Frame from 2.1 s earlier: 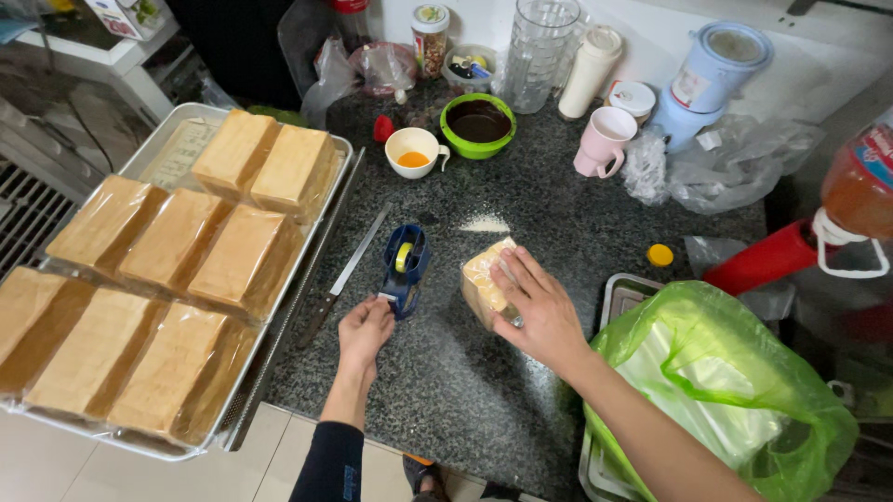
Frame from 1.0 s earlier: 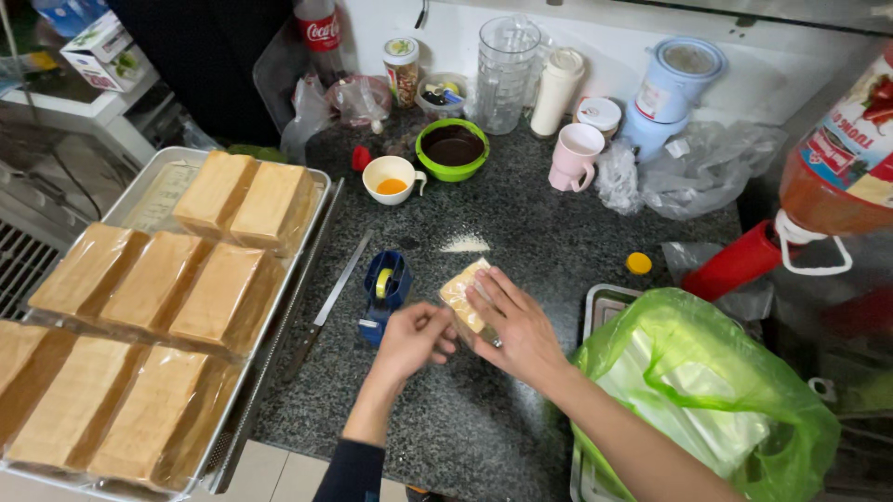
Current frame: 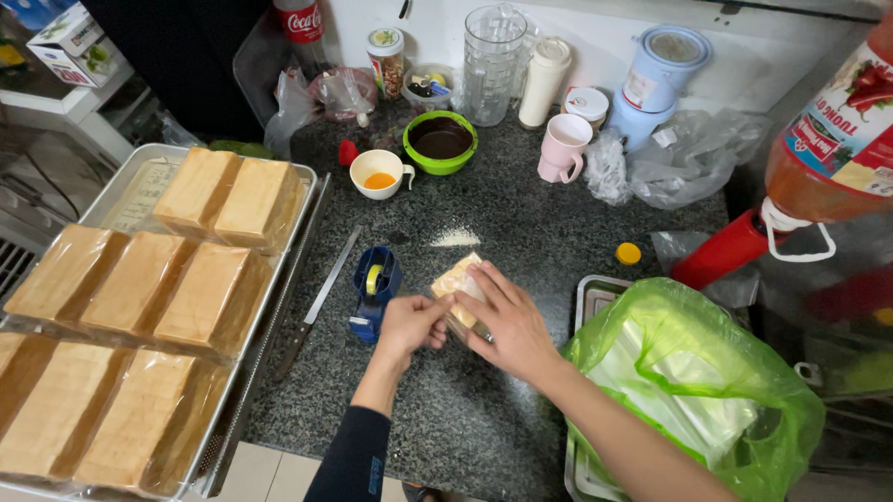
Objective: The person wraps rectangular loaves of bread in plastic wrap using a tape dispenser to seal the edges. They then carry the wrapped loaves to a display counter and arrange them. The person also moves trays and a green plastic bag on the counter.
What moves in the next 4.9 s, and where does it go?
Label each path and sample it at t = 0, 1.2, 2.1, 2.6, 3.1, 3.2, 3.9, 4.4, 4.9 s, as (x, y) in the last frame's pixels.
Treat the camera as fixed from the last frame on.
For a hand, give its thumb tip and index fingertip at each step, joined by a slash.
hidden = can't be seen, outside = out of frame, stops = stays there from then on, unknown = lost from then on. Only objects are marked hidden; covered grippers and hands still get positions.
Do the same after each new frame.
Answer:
wrapped bread loaf: (460, 289) (509, 312) (372, 491) (396, 490) (406, 495) (416, 500) outside outside hidden
wrapped bread loaf: (151, 423) (151, 423) outside outside outside outside hidden hidden hidden
left hand: (449, 297)/(444, 318) (418, 362)/(410, 331) (247, 451)/(148, 409) (307, 477)/(234, 425) outside/(281, 404) outside/(275, 407) outside unknown
right hand: (469, 331)/(459, 293) (505, 334)/(526, 263) outside/(358, 415) outside/(393, 428) outside/(427, 410) outside/(445, 412) outside outside unknown

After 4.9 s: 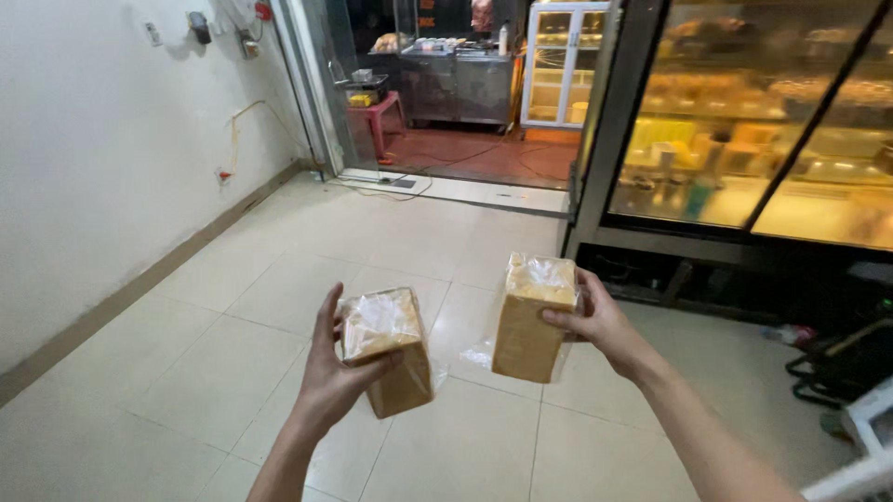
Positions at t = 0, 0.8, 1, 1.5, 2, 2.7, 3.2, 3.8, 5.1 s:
wrapped bread loaf: (533, 318) (461, 82) (474, 61) (507, 13) outside outside outside outside outside
wrapped bread loaf: (388, 350) (406, 110) (422, 95) (464, 51) (533, 14) outside outside outside outside
left hand: (398, 360)/(335, 285) (411, 130)/(389, 100) (426, 115)/(406, 86) (466, 74)/(454, 52) (534, 38)/(526, 20) (617, 15)/outside outside outside outside
right hand: (547, 317)/(561, 272) (491, 134)/(511, 121) (501, 111)/(518, 104) (536, 65)/(555, 66) (586, 43)/(599, 43) (655, 17)/(670, 18) outside outside outside

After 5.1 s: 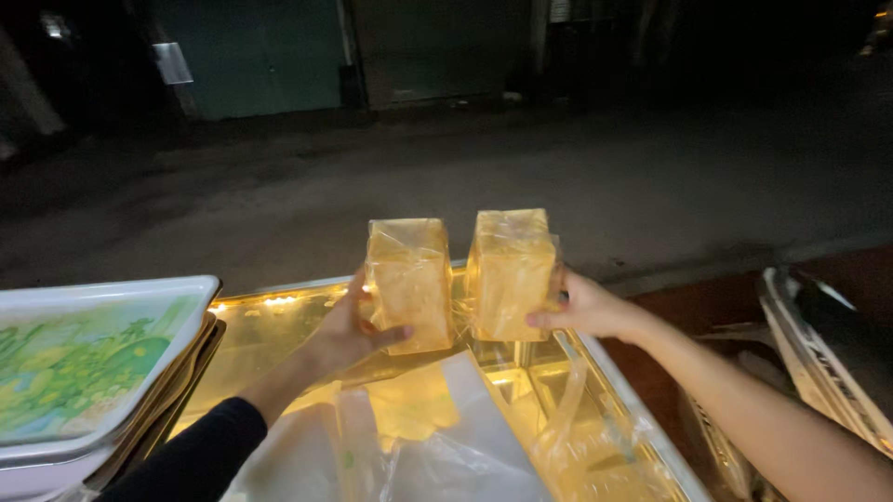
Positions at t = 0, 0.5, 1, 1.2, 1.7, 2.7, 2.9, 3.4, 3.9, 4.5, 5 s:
wrapped bread loaf: (512, 276) (489, 224) (384, 223) (384, 223) (384, 223) (384, 223) (384, 223) hidden hidden hidden hidden
wrapped bread loaf: (410, 284) (434, 230) (369, 234) (369, 234) (369, 234) (369, 234) (369, 234) (369, 234) hidden hidden hidden
stack of serving trays: (95, 379) (95, 379) (95, 379) (95, 379) (95, 379) (95, 379) (186, 294) (187, 305) outside outside hidden
left hand: (409, 331)/(367, 258) (444, 281)/(415, 240) (395, 309)/(376, 263) (315, 321)/(307, 272) (20, 429)/(17, 387) (45, 288)/(38, 295) (46, 290)/(82, 321) (60, 324)/(79, 331) outside unknown
right hand: (526, 320)/(528, 263) (493, 273)/(506, 248) (483, 291)/(510, 247) (436, 270)/(441, 260) (150, 319)/(161, 323) (316, 249)/(343, 256) (315, 262)/(329, 280) (304, 280)/(315, 286) (125, 245)/(152, 241) outside unknown

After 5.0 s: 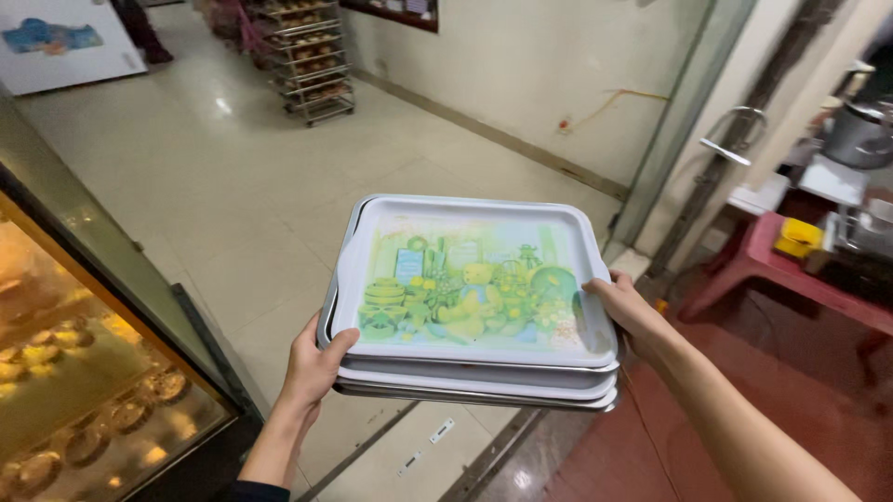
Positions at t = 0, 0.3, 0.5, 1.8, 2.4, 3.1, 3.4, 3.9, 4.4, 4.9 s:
stack of serving trays: (472, 296) (377, 218) (359, 189) (174, 75) (80, 53) outside outside outside outside outside
left hand: (355, 331)/(349, 309) (283, 257)/(272, 246) (271, 215)/(262, 208) (121, 81)/(116, 86) (32, 50)/(25, 56) outside outside outside outside outside
right hand: (587, 287)/(601, 278) (459, 197)/(475, 195) (428, 166)/(443, 167) (204, 37)/(221, 45) (107, 17)/(126, 31) (14, 10)/(28, 27) outside outside outside outside

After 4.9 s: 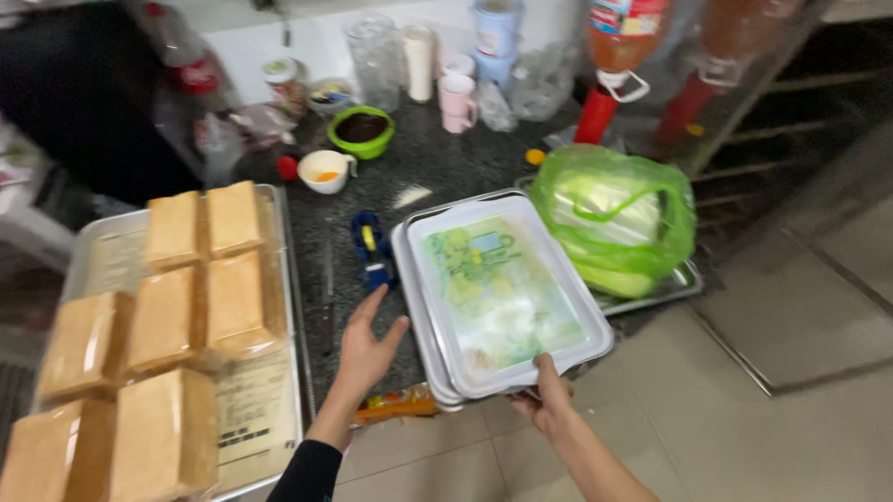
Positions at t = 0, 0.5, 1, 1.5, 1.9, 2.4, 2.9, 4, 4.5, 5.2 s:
stack of serving trays: (500, 293) (252, 216) (252, 216) (252, 216) (252, 216) (252, 216) (252, 216) (252, 216) hidden hidden
wrapped bread loaf: (53, 453) (53, 453) (53, 453) (52, 373) outside outside outside outside hidden hidden
wrapped bread loaf: (165, 435) (165, 435) (165, 435) (209, 360) (164, 344) (129, 353) (125, 352) (47, 392) outside outside
wrapped bread loaf: (244, 303) (244, 303) (244, 303) (244, 303) (244, 303) (271, 260) (261, 323) (161, 349) outside hidden
left hand: (405, 320)/(382, 285) (271, 337)/(258, 310) (89, 384)/(43, 384) (150, 380)/(116, 371) (123, 404)/(12, 380) (142, 395)/(114, 320) (145, 391)/(108, 316) (66, 436)/(12, 357) outside unknown
right hand: (535, 356)/(526, 365) (459, 326)/(442, 350) (229, 322)/(260, 323) (199, 353)/(235, 321) (189, 370)/(186, 291) (257, 252)/(281, 219) (246, 291)/(278, 278) (159, 342)/(143, 281) outside outside

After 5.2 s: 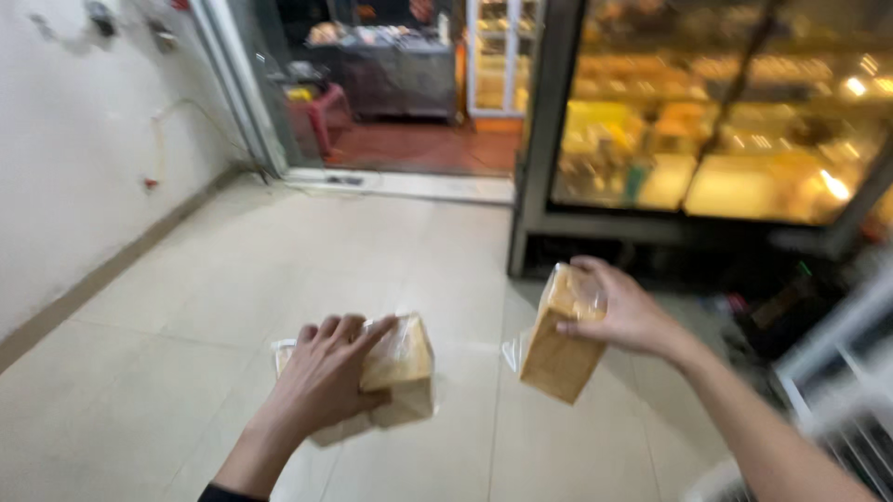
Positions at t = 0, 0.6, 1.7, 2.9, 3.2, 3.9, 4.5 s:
wrapped bread loaf: (307, 383) (321, 206) (416, 61) outside outside outside outside
wrapped bread loaf: (396, 368) (373, 201) (441, 67) outside outside outside outside
wrapped bread loaf: (565, 333) (465, 141) (494, 46) outside outside outside outside
left hand: (387, 405)/(394, 311) (371, 218)/(371, 167) (437, 76)/(444, 53) (548, 1)/outside outside outside outside
right hand: (563, 328)/(579, 264) (468, 169)/(479, 133) (502, 68)/(515, 50) outside outside outside outside

